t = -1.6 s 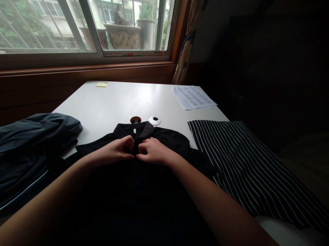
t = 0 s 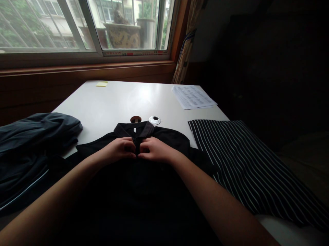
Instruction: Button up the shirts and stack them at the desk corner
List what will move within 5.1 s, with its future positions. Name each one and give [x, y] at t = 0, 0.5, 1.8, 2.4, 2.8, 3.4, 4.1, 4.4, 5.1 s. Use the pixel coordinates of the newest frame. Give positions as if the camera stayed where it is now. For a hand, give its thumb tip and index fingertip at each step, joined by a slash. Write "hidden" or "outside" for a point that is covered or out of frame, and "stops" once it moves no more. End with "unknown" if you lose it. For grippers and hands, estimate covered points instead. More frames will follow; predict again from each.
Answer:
left hand: [138, 156]/[133, 156] [137, 156]/[131, 155] [138, 156]/[133, 155] [136, 157]/[134, 155] [137, 156]/[138, 154] [141, 154]/[130, 156] [138, 149]/[131, 156] [140, 148]/[132, 148] [136, 146]/[134, 140]
right hand: [140, 156]/[142, 155] [141, 156]/[141, 153] [143, 147]/[141, 141] [150, 146]/[145, 141] [149, 143]/[144, 138] [146, 142]/[142, 135] [146, 141]/[142, 135] stops

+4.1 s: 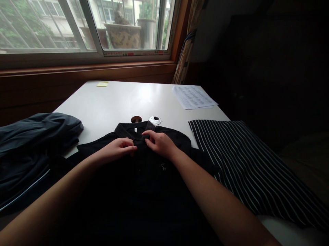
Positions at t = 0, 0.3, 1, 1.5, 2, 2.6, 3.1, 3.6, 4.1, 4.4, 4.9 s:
black polo shirt: [141, 187] [141, 186] [141, 186] [141, 186] [141, 185] [140, 186] [140, 188] [139, 193] [140, 196] stops
left hand: [139, 149]/[132, 156] [141, 148]/[133, 148] [137, 146]/[135, 140] [137, 146]/[139, 139] [140, 143]/[139, 142] [139, 142]/[138, 143] [138, 141]/[137, 144] [141, 155]/[134, 161] [142, 175]/[137, 173] [141, 176]/[139, 173] [140, 176]/[136, 175]
right hand: [147, 141]/[143, 135] [147, 142]/[143, 136] [149, 141]/[144, 135] [149, 136]/[145, 134] [146, 138]/[143, 134] [152, 133]/[146, 133] [163, 127]/[157, 124] [157, 129]/[158, 127] [161, 127]/[160, 125] stops

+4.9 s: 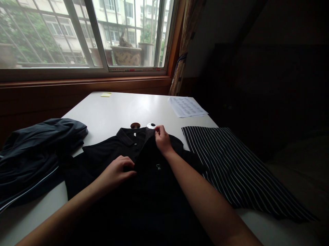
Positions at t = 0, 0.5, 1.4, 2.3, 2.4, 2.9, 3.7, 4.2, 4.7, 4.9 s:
left hand: [137, 172]/[134, 172] [136, 174]/[133, 173] [136, 172]/[132, 172] [135, 169]/[132, 169] [135, 170]/[132, 169] [135, 169]/[132, 169] [137, 165]/[133, 163] [136, 167]/[133, 165] [134, 171]/[133, 167] [134, 171]/[132, 166]
right hand: [157, 132]/[155, 130] [156, 132]/[155, 130] [156, 132]/[155, 131] [149, 138]/[146, 136] [150, 138]/[146, 137] [144, 165]/[142, 165] [139, 170]/[140, 167] [139, 170]/[142, 169] [140, 171]/[140, 170] [141, 172]/[141, 171]

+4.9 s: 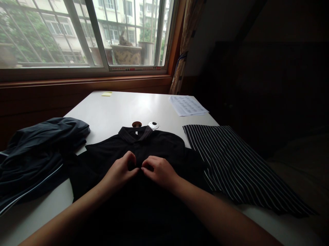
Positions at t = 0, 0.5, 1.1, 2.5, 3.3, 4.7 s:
left hand: [137, 168]/[135, 163] [135, 167]/[132, 165] [136, 167]/[132, 167] [132, 163]/[136, 164] [134, 168]/[135, 165] [132, 167]/[132, 167]
right hand: [143, 169]/[143, 169] [143, 171]/[142, 170] [144, 171]/[138, 168] [149, 173]/[139, 170] [152, 160]/[147, 160] [155, 158]/[150, 153]

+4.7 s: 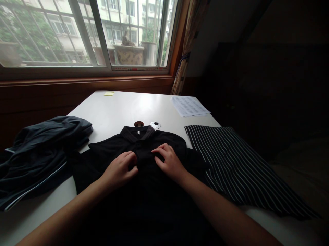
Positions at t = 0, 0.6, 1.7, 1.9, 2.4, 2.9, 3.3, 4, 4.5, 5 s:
black polo shirt: [144, 189] [145, 190] [144, 190] [144, 190] [145, 190] [147, 194] [149, 197] [150, 196] [149, 186] [148, 187]
left hand: [135, 167]/[135, 166] [137, 162]/[142, 153] [143, 180]/[156, 173] [139, 167]/[147, 157] [112, 148]/[112, 139] [87, 151]/[90, 141] [78, 140]/[80, 132] [137, 146]/[138, 140] [122, 116]/[122, 114] [145, 173]/[151, 162]
right hand: [157, 158]/[152, 152] [152, 163]/[151, 161] [160, 148]/[154, 149] [161, 149]/[155, 145] [183, 149]/[184, 141] [200, 137]/[200, 134] [205, 126]/[206, 120] [218, 121]/[213, 118] [210, 127]/[206, 125] [190, 148]/[185, 145]

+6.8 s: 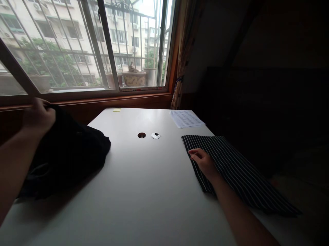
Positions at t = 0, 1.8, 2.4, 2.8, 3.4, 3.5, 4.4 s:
black polo shirt: [67, 147] [57, 149] [69, 151] [73, 152] stops
black shirt with white stripes: [231, 171] [231, 171] [231, 171] [231, 171] [229, 170] [222, 170] [146, 153]
left hand: [71, 118]/[66, 112] [64, 126]/[66, 118] [94, 156]/[96, 144] [101, 157]/[104, 147] [145, 170]/[149, 164] [148, 170]/[152, 159] [112, 113]/[109, 111]
right hand: [192, 154]/[189, 153] [188, 161]/[183, 161] [188, 160]/[183, 161] [192, 162]/[194, 155] [191, 156]/[189, 156] [185, 158]/[183, 159] [199, 118]/[196, 120]

